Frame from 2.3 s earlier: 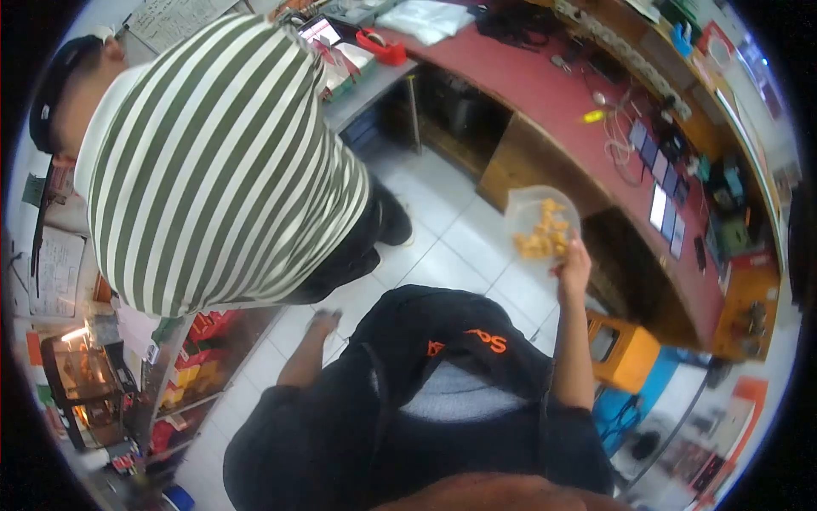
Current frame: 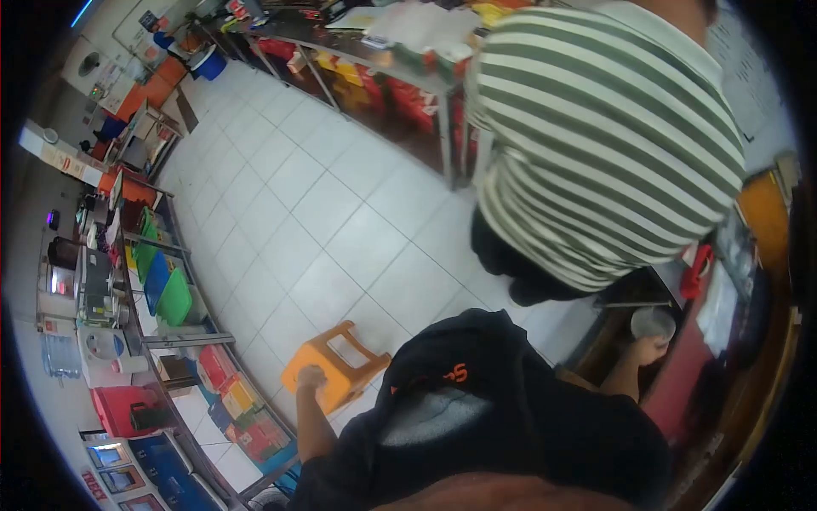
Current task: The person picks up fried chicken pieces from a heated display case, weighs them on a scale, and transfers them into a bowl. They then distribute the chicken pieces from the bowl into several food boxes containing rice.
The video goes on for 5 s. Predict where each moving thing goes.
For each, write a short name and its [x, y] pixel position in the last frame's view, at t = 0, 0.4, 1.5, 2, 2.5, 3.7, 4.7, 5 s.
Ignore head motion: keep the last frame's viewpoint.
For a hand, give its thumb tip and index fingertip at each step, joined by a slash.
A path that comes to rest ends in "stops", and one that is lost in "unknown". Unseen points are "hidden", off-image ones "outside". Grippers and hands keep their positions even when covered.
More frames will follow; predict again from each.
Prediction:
translucent plastic bowl: [652, 326] [591, 211] [401, 30] [394, 28] stops
portion of fried chicken bites: hidden hidden hidden hidden hidden hidden outside [405, 16]
left hand: [325, 375]/[323, 376] [282, 260]/[280, 257] [257, 36]/[259, 35] unknown
right hand: [662, 334]/[666, 339] [488, 315]/[495, 312] [399, 42]/[403, 42] unknown

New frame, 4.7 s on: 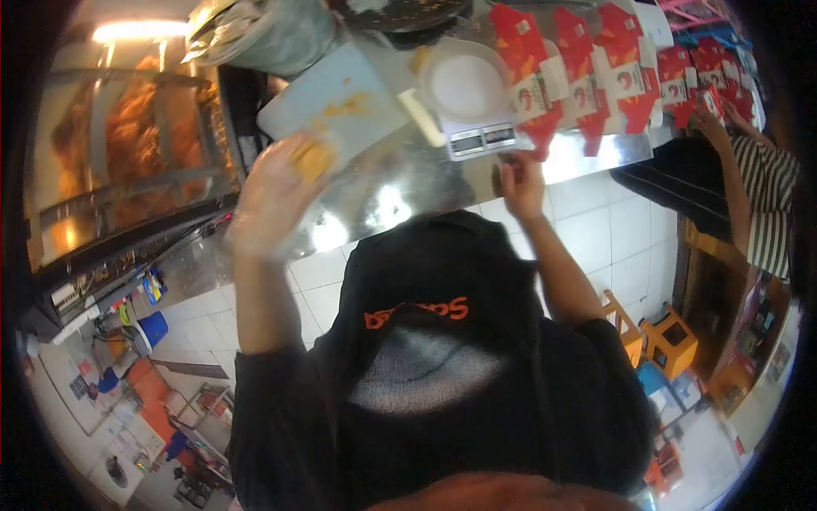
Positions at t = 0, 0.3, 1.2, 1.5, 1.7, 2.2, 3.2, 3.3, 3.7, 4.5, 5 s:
portion of fried chicken bites: [310, 158] [483, 55] [477, 76] [472, 80] [473, 80] [466, 85] [479, 87] stops
left hand: [330, 170]/[318, 147] [474, 84]/[472, 56] [470, 69]/[480, 49] [465, 83]/[465, 56] [469, 77]/[467, 53] [453, 63]/[446, 44] [474, 91]/[468, 73] [468, 85]/[465, 67] [473, 81]/[461, 66] [458, 79]/[468, 71] [469, 74]/[471, 69]

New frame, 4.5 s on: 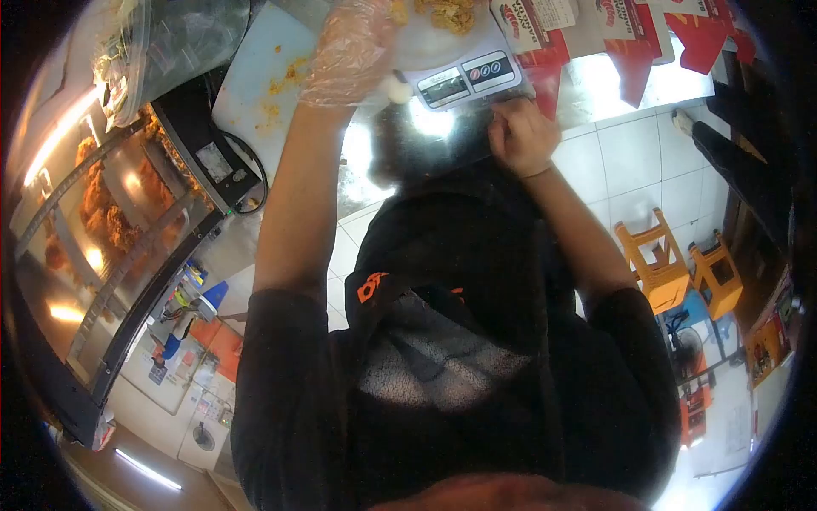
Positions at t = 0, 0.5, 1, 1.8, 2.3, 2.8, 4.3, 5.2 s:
translucent plastic bowl: [437, 26] [437, 26] [437, 26] [437, 26] [409, 40] [725, 292] hidden hidden
portion of fried chicken bites: [447, 14] [447, 14] [447, 14] [447, 14] [420, 34] [730, 288] hidden hidden
left hand: [388, 19]/[402, 1] [394, 11]/[398, 2] [284, 62]/[284, 54] [285, 54]/[283, 58] [287, 56]/[297, 45] unknown
right hand: [498, 116]/[500, 111] [498, 115]/[498, 109] [496, 113]/[493, 107] [494, 100]/[499, 98] [467, 73]/[475, 49] [732, 313]/[745, 290] unknown

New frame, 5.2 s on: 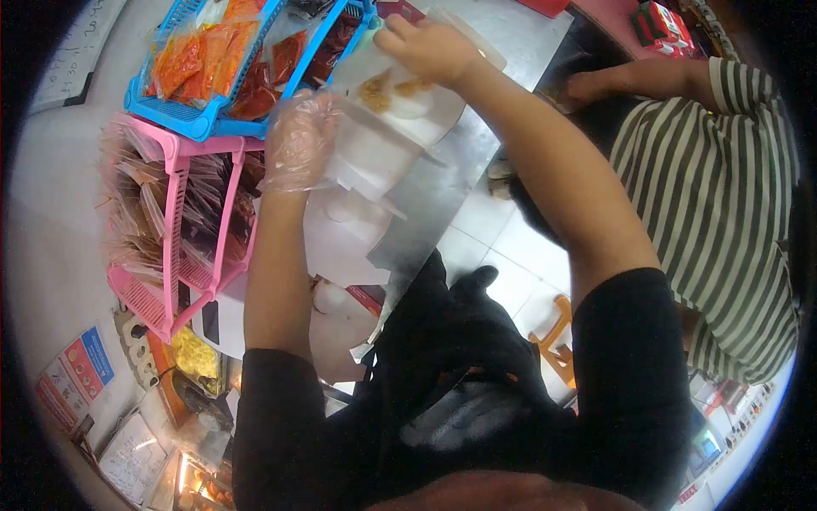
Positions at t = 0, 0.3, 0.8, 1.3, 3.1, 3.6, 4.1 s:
translucent plastic bowl: [440, 57] [467, 25] [411, 388] [348, 486] [265, 443] stops
small fried chicken piece: hidden hidden [326, 455] outside hidden hidden hidden
left hand: [332, 115]/[331, 99] [299, 183]/[282, 162] [336, 454]/[315, 452] outside unknown
right hand: [405, 58]/[384, 42] [503, 63]/[520, 32] [444, 401]/[438, 380] [354, 494]/[349, 484] unknown

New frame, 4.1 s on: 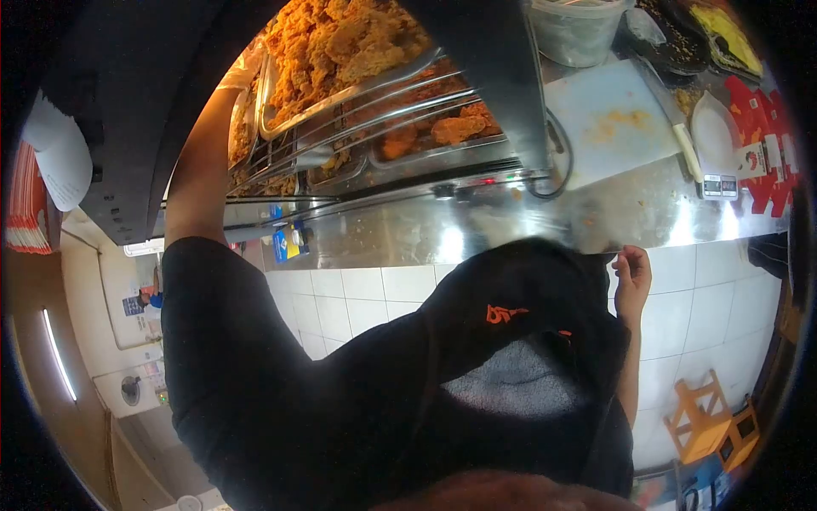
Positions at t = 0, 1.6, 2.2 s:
left hand: [255, 44]/[253, 31] [186, 183]/[203, 184] [642, 187]/[657, 183]
right hand: [622, 256]/[623, 249] [682, 202]/[681, 195] [731, 235]/[730, 230]

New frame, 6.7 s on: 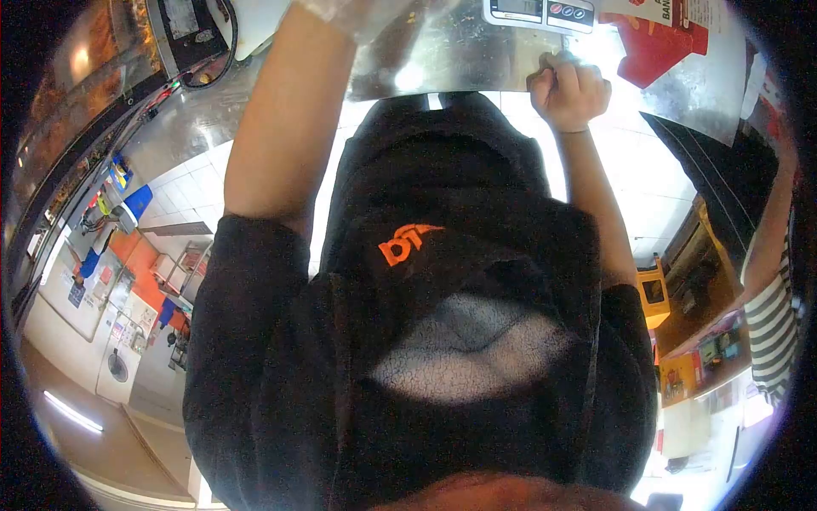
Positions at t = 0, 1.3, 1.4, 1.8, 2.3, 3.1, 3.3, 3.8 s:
translucent plastic bowl: hidden hidden hidden outside outside outside outside [766, 212]
portion of fried chicken bites: hidden hidden hidden outside outside outside outside [766, 213]
sliding glass display case door: hidden [58, 263] [55, 260] [59, 292] [38, 268] hidden hidden hidden
left hand: outside [175, 261]/[172, 243] [180, 262]/[177, 247] [145, 256]/[144, 237] [124, 203]/[130, 181] outside outside [776, 187]/[769, 168]
right hand: [551, 67]/[550, 58] [43, 271]/[36, 261] [47, 268]/[40, 256] [53, 285]/[42, 302] [68, 255]/[46, 274] [580, 328]/[583, 307] [614, 327]/[616, 313] [750, 258]/[756, 238]

